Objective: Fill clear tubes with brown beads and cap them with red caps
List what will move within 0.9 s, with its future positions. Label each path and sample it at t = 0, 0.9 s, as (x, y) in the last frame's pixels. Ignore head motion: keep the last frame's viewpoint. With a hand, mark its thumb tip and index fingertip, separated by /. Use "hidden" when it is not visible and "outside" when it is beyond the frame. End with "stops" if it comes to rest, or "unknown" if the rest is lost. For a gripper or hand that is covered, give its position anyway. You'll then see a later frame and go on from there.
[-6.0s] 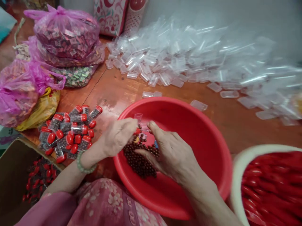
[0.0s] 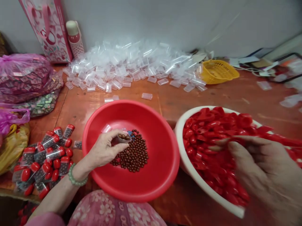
left hand: (129, 145)/(129, 140) (122, 145)/(125, 141)

